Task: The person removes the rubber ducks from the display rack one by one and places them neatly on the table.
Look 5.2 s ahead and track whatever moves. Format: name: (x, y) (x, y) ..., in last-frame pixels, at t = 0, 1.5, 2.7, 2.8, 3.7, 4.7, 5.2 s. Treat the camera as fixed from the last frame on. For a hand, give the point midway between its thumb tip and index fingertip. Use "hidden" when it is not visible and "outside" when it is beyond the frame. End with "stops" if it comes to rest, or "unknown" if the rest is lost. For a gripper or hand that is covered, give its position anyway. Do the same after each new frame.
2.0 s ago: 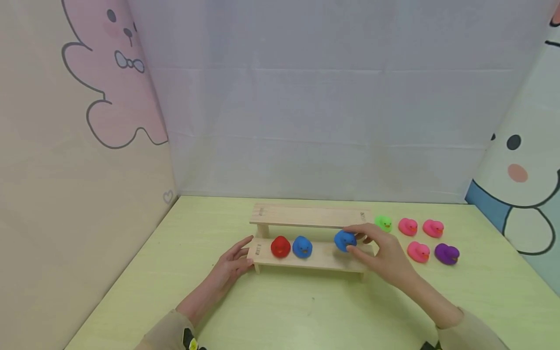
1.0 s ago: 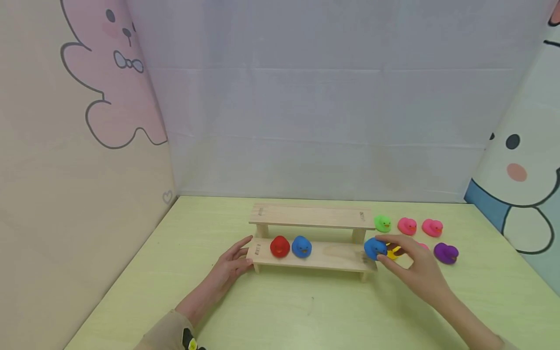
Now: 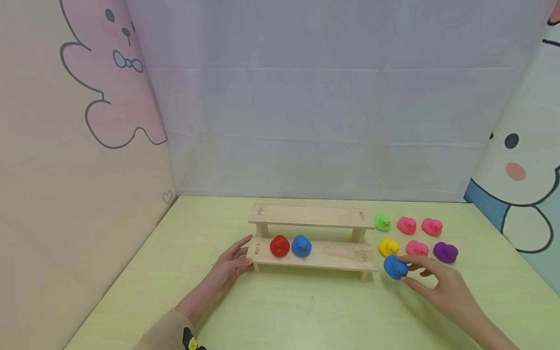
blue rubber duck: (396, 267) (400, 283) stops
right hand: (399, 269) (401, 284) (401, 283) (401, 283) (390, 269) (324, 249) (304, 247)

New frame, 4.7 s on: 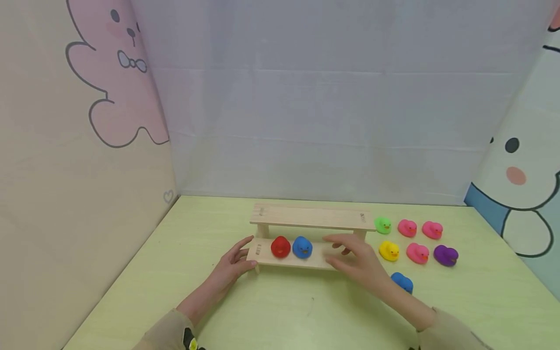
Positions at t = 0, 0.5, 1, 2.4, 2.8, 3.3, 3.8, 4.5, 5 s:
blue rubber duck: (302, 248) (302, 248) (302, 248) (308, 251) (321, 251) (344, 248) (371, 244) (406, 257) (422, 269)
right hand: (325, 250) (305, 248) (301, 248) (308, 249) (320, 249) (346, 247) (374, 247) (408, 259) (424, 273)

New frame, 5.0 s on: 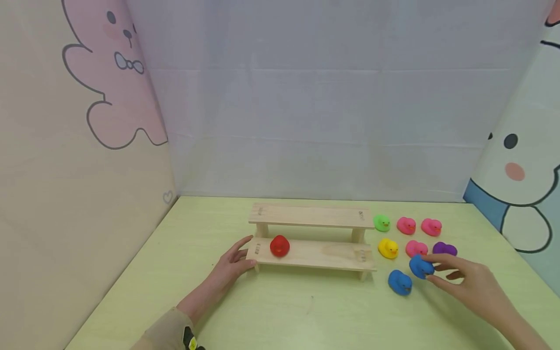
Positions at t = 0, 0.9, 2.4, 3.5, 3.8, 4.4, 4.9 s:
blue rubber duck: (421, 266) (430, 283) stops
right hand: (423, 271) (433, 286) (434, 287) (408, 259) (383, 248) (339, 238) (311, 239)

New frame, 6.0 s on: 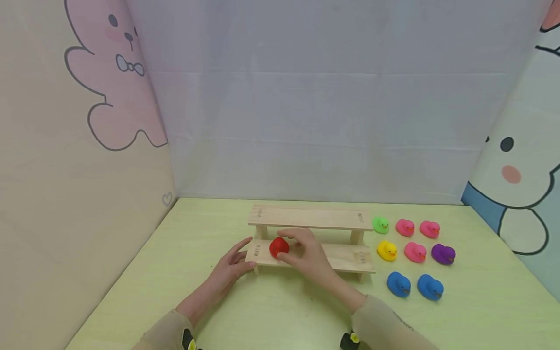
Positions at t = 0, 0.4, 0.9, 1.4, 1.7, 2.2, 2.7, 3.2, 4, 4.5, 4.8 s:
red rubber duck: (279, 248) (279, 248) (280, 248) (284, 249) (290, 248) (309, 244) (342, 245) (372, 251) (428, 258) (446, 266) (452, 275)
right hand: (275, 245) (274, 247) (276, 247) (279, 249) (287, 249) (308, 244) (343, 248) (375, 255) (434, 262) (452, 270) (457, 277)

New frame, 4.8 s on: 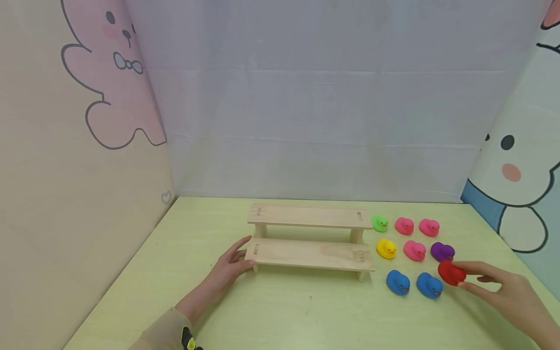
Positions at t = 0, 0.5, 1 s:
red rubber duck: (452, 273) (457, 285) (459, 286)

